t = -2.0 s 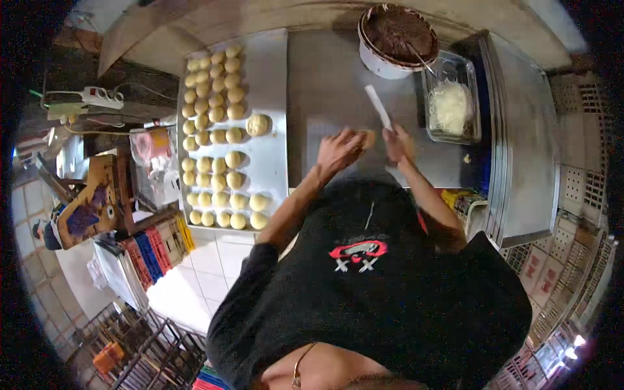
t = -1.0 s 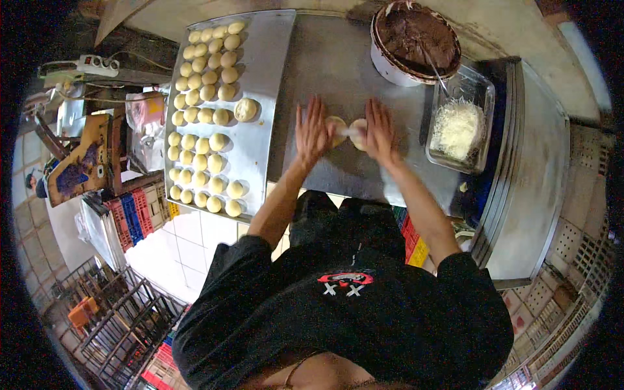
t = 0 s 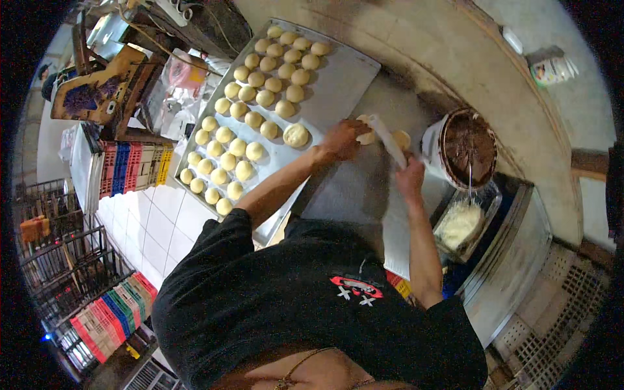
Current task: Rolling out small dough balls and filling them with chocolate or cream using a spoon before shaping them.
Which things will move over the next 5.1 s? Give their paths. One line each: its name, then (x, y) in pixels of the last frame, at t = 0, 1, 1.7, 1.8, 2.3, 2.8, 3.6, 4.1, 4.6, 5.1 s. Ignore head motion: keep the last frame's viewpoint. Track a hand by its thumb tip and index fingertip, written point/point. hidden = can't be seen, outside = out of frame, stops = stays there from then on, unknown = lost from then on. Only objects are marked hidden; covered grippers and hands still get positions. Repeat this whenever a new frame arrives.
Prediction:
white rolling pin: (388, 141) (394, 209) (372, 192) (370, 203) (384, 178) (402, 109) (414, 209) (367, 210) (365, 218) (376, 187)
pale dough piece: (366, 130) (378, 99) stops
pale dough piece: (401, 141) (409, 104) stops
pale dough piece: (311, 61) (360, 196) (361, 189) (361, 189) (360, 194) (368, 130) stops
pale dough piece: (320, 48) (320, 48) (320, 48) (320, 48) (378, 201) (396, 135) stops
pale dough piece: (294, 94) (294, 94) (294, 94) (294, 94) (294, 94) (294, 94) (294, 94) (294, 94) (294, 94) (358, 202)
pale dough piece: (300, 77) (300, 77) (300, 77) (300, 77) (300, 77) (300, 77) (383, 212) (382, 212) (382, 212) (375, 214)
left hand: (361, 138)/(367, 127) (371, 212)/(372, 183) (364, 170)/(363, 148) (356, 192)/(356, 169) (355, 190)/(357, 179) (371, 126)/(376, 112) (371, 218)/(382, 200) (358, 195)/(358, 172) (349, 213)/(349, 188) (358, 205)/(360, 197)
right hand: (398, 166)/(401, 155) (398, 234)/(406, 229) (388, 189)/(406, 176) (378, 209)/(396, 196) (387, 202)/(394, 199) (406, 134)/(409, 128) (400, 226)/(406, 225) (377, 214)/(396, 203) (368, 230)/(384, 216) (381, 211)/(387, 210)

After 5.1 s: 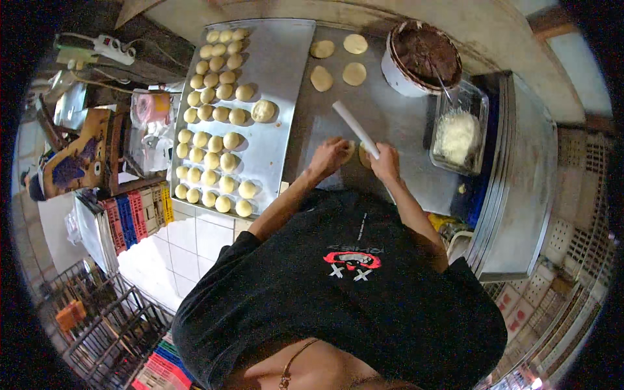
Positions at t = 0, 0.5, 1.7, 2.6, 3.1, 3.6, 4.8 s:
white rolling pin: (357, 130) (340, 107) (405, 148) (364, 169) (374, 135) (327, 128) (374, 174)
pale dough piece: (345, 150) (318, 101) stops
pale dough piece: (367, 155) (355, 102) stops
pale dough piece: (237, 116) (237, 116) (237, 116) (237, 116) (351, 164) (307, 129) (307, 129)
pale dough piece: (244, 93) (244, 93) (379, 162) (375, 158) (375, 161) (344, 127) (344, 127)
left hand: (346, 153)/(345, 145) (285, 111)/(276, 100) (377, 172)/(375, 145) (351, 177)/(341, 151) (350, 165)/(349, 157) (292, 163)/(286, 150) (357, 170)/(348, 147)
right hand: (371, 151)/(377, 148) (365, 124)/(364, 120) (406, 176)/(412, 170) (375, 176)/(385, 155) (383, 160)/(389, 153) (351, 141)/(353, 138) (388, 176)/(392, 159)

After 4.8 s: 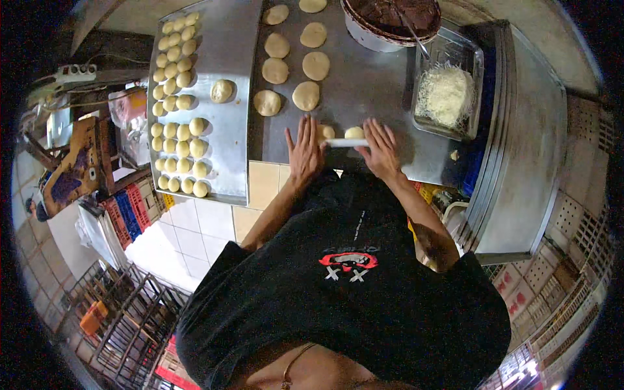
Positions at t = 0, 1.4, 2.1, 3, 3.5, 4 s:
white rolling pin: (346, 142) (386, 69) (366, 115) (343, 135) (348, 143) (340, 108)
pale dough piece: (325, 134) (348, 94) (353, 71) stops
pale dough piece: (354, 134) (377, 99) (381, 79) stops
pale dough piece: (198, 148) (198, 148) (198, 148) (198, 148) (198, 148) (334, 134)
pale dough piece: (198, 126) (198, 126) (199, 124) (353, 132) (353, 132) (352, 138)
left hand: (327, 140)/(313, 115) (344, 107)/(344, 99) (208, 125)/(198, 124) (325, 124)/(307, 102) (331, 154)/(318, 131) (328, 137)/(329, 127)
right hand: (364, 144)/(366, 124) (384, 97)/(392, 93) (377, 136)/(378, 128) (355, 131)/(361, 108) (361, 148)/(364, 125) (357, 129)/(364, 126)

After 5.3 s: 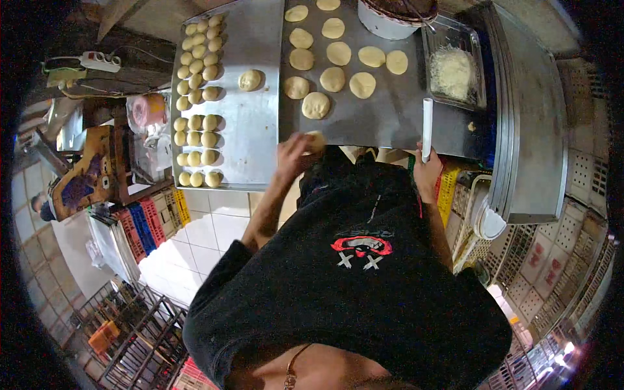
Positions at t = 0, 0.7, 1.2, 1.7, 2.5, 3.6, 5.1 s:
white rolling pin: (427, 130) (404, 120) (376, 121) (385, 131) (386, 130) (427, 94) (427, 94)
pale dough piece: hidden (370, 131) (372, 120) (372, 120) (372, 120) (353, 116) hidden
pale dough piece: (314, 142) (396, 123) (396, 123) (396, 123) (396, 123) (387, 126) (359, 98)
left hand: (315, 150)/(310, 137) (376, 139)/(376, 116) unknown
right hand: (420, 149)/(421, 143) (424, 140)/(427, 128) (388, 104)/(400, 84) (393, 129)/(403, 109) (394, 134)/(404, 112) (395, 129)/(392, 125) (462, 13)/(451, 8)

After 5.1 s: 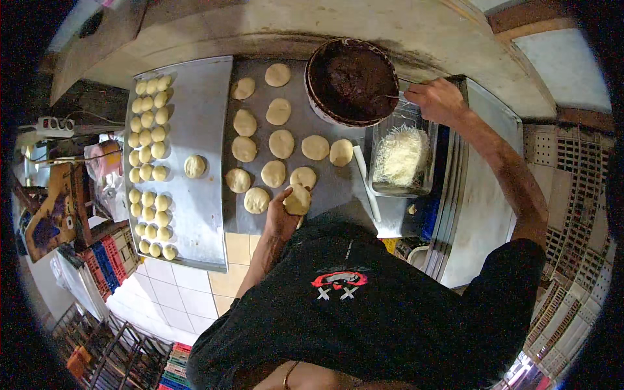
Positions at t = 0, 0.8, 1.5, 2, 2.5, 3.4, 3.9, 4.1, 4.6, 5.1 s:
metal spoon: (390, 97) (366, 178) (364, 167) (393, 92) (387, 107) (354, 187) (347, 206) (348, 207) (344, 187) (346, 187)
pale dough piece: hidden (286, 228) (286, 228) (294, 214) (294, 204) (303, 207) (306, 212) (307, 211) (308, 207) (290, 201)
pale dough piece: (297, 200) (347, 187) (323, 180) (339, 195) stops
left hand: (288, 188)/(301, 184) (318, 178)/(349, 162) (302, 166)/(322, 158) (294, 216)/(291, 204) (286, 204)/(293, 189) (279, 196)/(301, 173) (279, 201)/(304, 182) (277, 200)/(304, 184) (278, 196)/(306, 180) (264, 197)/(283, 178)
right hand: (425, 104)/(414, 96) (388, 196)/(389, 189) (391, 186)/(391, 179) (428, 104)/(412, 93) (412, 111)/(406, 106) (396, 205)/(386, 202) (374, 211)/(374, 208) (377, 214)/(378, 213) (381, 208)/(373, 201) (379, 201)/(375, 195)

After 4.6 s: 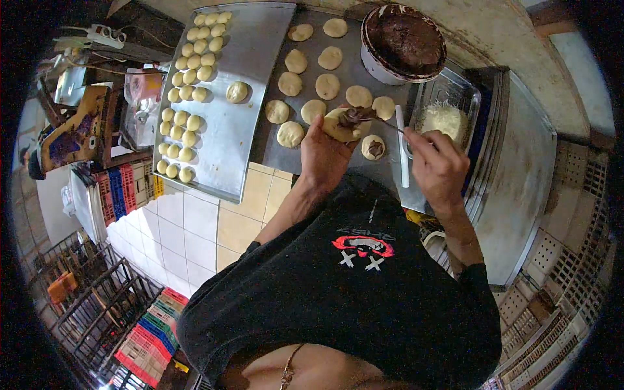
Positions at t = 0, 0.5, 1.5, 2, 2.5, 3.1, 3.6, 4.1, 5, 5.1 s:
metal spoon: (383, 121) (385, 122) (430, 71) (407, 92) (415, 115) (438, 64) (432, 77) (403, 106) (424, 93) (437, 82)
pale dough piece: (383, 107) (383, 107) (383, 107) (383, 107) (383, 107) (382, 105) (368, 111) (388, 99) (375, 102) (385, 112)
pale dough piece: hidden hidden (339, 130) (366, 100) (329, 91) (344, 124) stops
pale dough piece: (346, 124) (328, 119) (318, 147) stops
left hand: (318, 112)/(348, 105) (303, 113)/(326, 101) (336, 134)/(336, 127) (346, 90)/(376, 87) (300, 92)/(327, 73) (387, 113)/(390, 98) (371, 114)/(373, 111) (360, 87)/(396, 80) (367, 94)/(376, 94) (385, 111)/(385, 104)
right hand: (417, 145)/(411, 133) (417, 136)/(413, 129) (456, 79)/(445, 73) (427, 112)/(426, 100) (434, 132)/(433, 122) (462, 76)/(449, 66) (448, 86)/(445, 82) (425, 125)/(423, 115) (440, 112)/(438, 109) (448, 97)/(448, 92)

